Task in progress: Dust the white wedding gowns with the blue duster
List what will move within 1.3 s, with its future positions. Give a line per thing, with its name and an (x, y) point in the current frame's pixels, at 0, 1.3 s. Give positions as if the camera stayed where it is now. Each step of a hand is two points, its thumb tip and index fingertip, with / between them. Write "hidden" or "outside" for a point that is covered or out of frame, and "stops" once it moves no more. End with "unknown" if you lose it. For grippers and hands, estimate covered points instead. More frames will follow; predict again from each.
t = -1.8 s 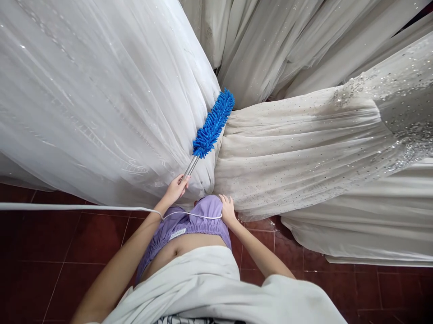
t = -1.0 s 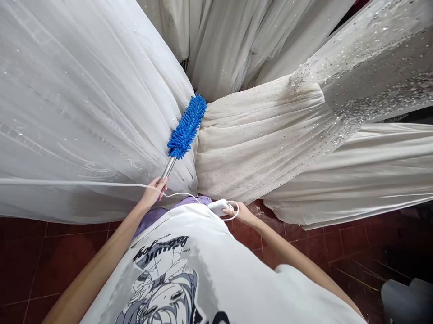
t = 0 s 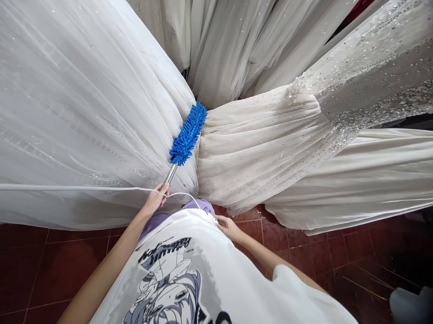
blue microfiber duster: (186, 139) (201, 136)
left hand: (171, 183)/(171, 186) (195, 184)/(194, 191)
right hand: (213, 224)/(211, 214) (189, 159)/(191, 160)

